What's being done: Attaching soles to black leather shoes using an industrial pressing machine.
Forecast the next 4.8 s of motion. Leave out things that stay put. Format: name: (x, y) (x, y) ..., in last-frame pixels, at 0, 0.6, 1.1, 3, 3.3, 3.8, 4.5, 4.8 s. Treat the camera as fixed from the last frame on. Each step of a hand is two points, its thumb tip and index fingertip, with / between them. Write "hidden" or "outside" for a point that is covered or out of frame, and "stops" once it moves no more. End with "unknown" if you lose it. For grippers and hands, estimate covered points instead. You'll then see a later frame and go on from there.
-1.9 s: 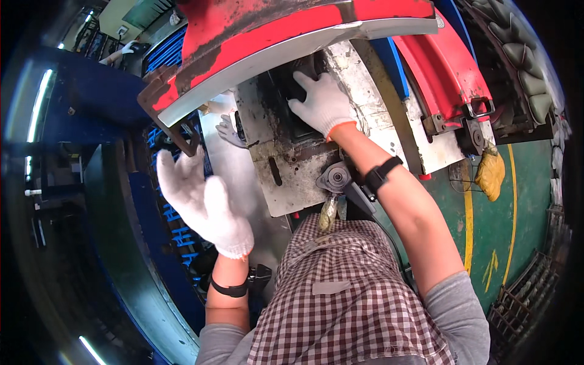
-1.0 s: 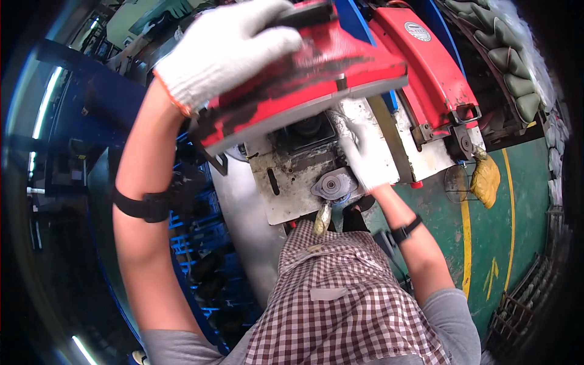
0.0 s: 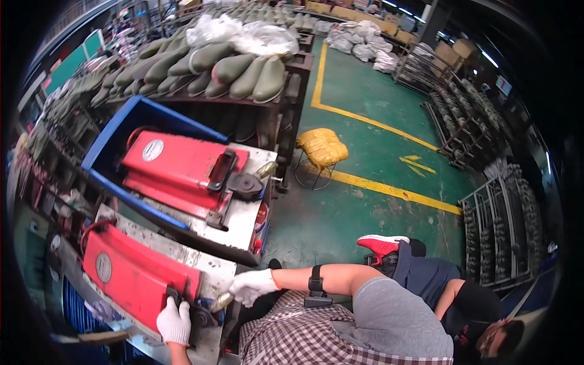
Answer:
red press lid: (181, 169) (181, 169) (177, 169) (118, 145) stops
locking lever with brass-colored handle: (255, 180) (245, 186) (244, 193) (253, 191) stops
left hand: (183, 305)/(174, 304) (165, 248)/(160, 236) (221, 203)/(214, 176) outside/(158, 352) outside outside outside outside
right hand: (229, 291)/(226, 294) (244, 172)/(249, 173) (255, 208)/(254, 194) (198, 338)/(193, 346) (197, 344)/(199, 355) (207, 354)/outside (202, 339)/(190, 336) (210, 321)/(198, 323)

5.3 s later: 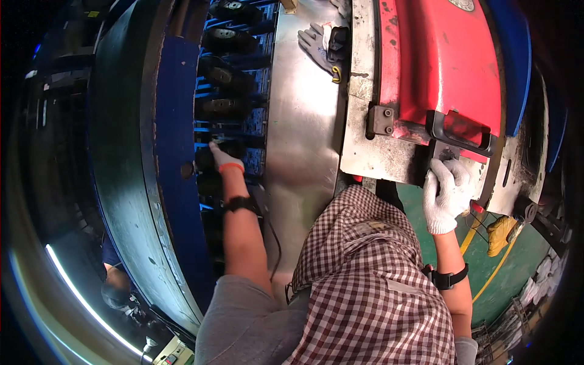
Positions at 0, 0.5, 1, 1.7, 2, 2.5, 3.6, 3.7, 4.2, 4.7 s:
red press lid: (443, 71) (443, 71) (443, 71) (443, 71) (443, 71) (443, 71) (443, 71) (443, 71) (448, 43) (449, 43)
locking lever with brass-colored handle: (447, 157) (447, 157) (447, 157) (447, 157) (447, 157) (447, 157) (447, 157) (447, 157) (448, 177) (446, 181)
locking lever with brass-colored handle: (522, 219) (522, 219) (522, 219) (522, 219) (522, 219) (522, 219) (526, 224) (532, 227) stops
black leather shoe: (222, 153) (244, 153) (440, 121) (542, 132) (542, 134) (536, 178) hidden hidden hidden hidden
left hand: (208, 141)/(220, 138) (246, 165)/(248, 160) (439, 194)/(434, 135) unknown
right hand: (432, 173)/(434, 161) (433, 172)/(438, 162) (461, 226)/(480, 150) (534, 147)/(542, 135) (533, 148)/(542, 136) (547, 195)/(550, 193) (506, 232)/(501, 228) (494, 215)/(489, 212) (433, 182)/(442, 172) (436, 180)/(442, 173)

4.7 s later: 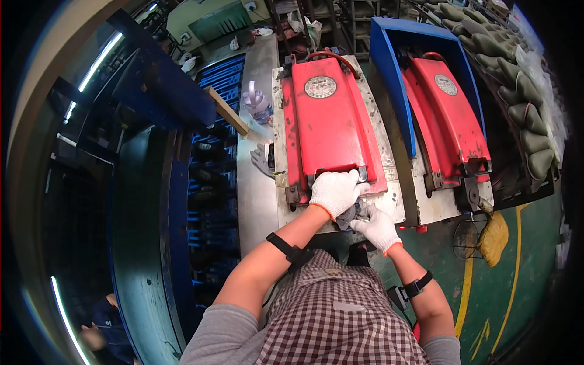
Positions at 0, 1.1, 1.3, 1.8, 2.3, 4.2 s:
red press lid: (328, 123) (333, 124) (329, 124) (349, 115) (344, 61) (306, 67)
locking lever with brass-colored handle: (354, 217) (349, 223) (338, 227) stops
black leather shoe: hidden hidden hidden hidden (328, 126) (310, 193)
left hand: (367, 187)/(349, 183) (370, 185)/(352, 181) (369, 184)/(350, 181) (363, 128)/(349, 116) (314, 79)/(307, 41) (279, 210)/(307, 190)
right hand: (353, 223)/(363, 217) (347, 223)/(343, 229) (336, 223)/(328, 231) (339, 227)/(345, 237) (317, 157)/(329, 126) (339, 225)/(333, 196)

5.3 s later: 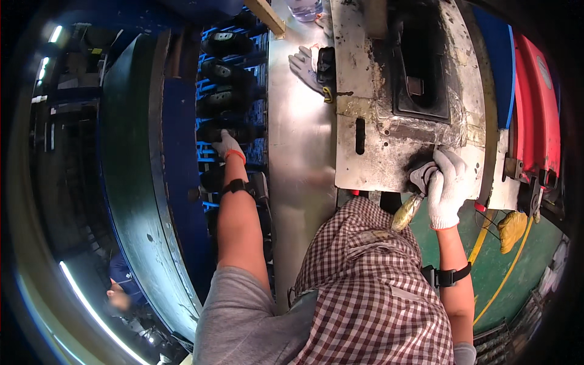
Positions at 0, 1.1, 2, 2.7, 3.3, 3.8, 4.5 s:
red press lid: outside outside outside (483, 32) (422, 47) (424, 50) (449, 59)
locking lever with brass-colored handle: (415, 193) (415, 193) (415, 193) (415, 193) (417, 194) (437, 198) (446, 194)
black leather shoe: hidden (256, 169) (419, 53) (427, 77) hidden hidden hidden
left hand: (225, 131)/(216, 141) (249, 198)/(263, 164) unknown
right hand: (439, 170)/(438, 153) (428, 170)/(429, 152) (406, 72)/(427, 53) (427, 94)/(441, 76) (406, 212)/(396, 199) (435, 196)/(420, 204) (537, 198)/(536, 198)

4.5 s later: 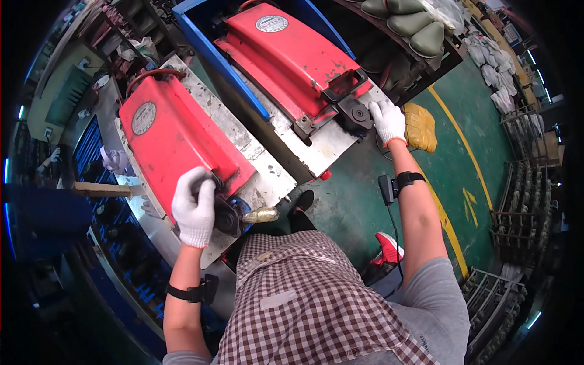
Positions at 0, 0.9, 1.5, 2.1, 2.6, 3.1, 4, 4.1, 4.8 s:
red press lid: (178, 144) (182, 166) stops
red press lid: (292, 57) (318, 23) outside (249, 2) stops
black leather shoe: hidden hidden (304, 70) (270, 160) (219, 213) (182, 260) (154, 293) stops
left hand: (210, 182)/(206, 169) (319, 75)/(329, 41) outside (221, 163)/(242, 152) (194, 225)/(194, 205) (178, 272)/(189, 253) (168, 305)/(166, 314) (172, 311)/(171, 322) (196, 329)/(197, 327)
right hand: (373, 103)/(378, 101) (316, 91)/(326, 72) (330, 74)/(317, 84) (305, 172)/(269, 189) (254, 217)/(224, 238) (199, 258)/(198, 239) (231, 224)/(219, 219) stops

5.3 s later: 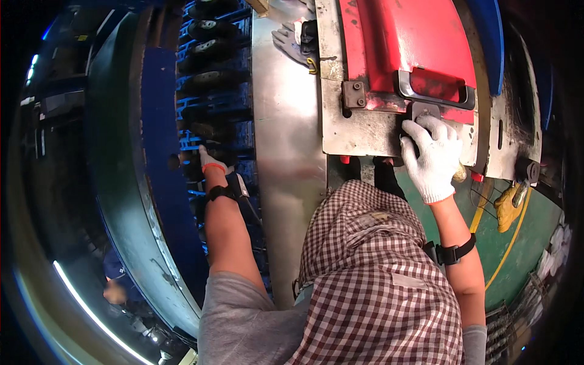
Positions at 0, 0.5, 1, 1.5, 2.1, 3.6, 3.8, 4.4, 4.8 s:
locking lever with brass-colored handle: (527, 181) (527, 181) (527, 181) (527, 181) (527, 181) (547, 190) (545, 195) (546, 215) (546, 215)
black leather shoe: (208, 161) (207, 167) (259, 164) (532, 103) (517, 70) hidden hidden hidden hidden
left hand: (198, 144)/(215, 146) (200, 162)/(206, 157) (260, 224)/(269, 151) (548, 129)/(518, 36) unknown
right hand: (408, 139)/(408, 125) (405, 137)/(406, 122) (409, 141)/(408, 120) (536, 147)/(543, 124) (515, 98)/(520, 82) (527, 186)/(525, 179) (519, 185)/(516, 179) (465, 276)/(464, 276) unknown

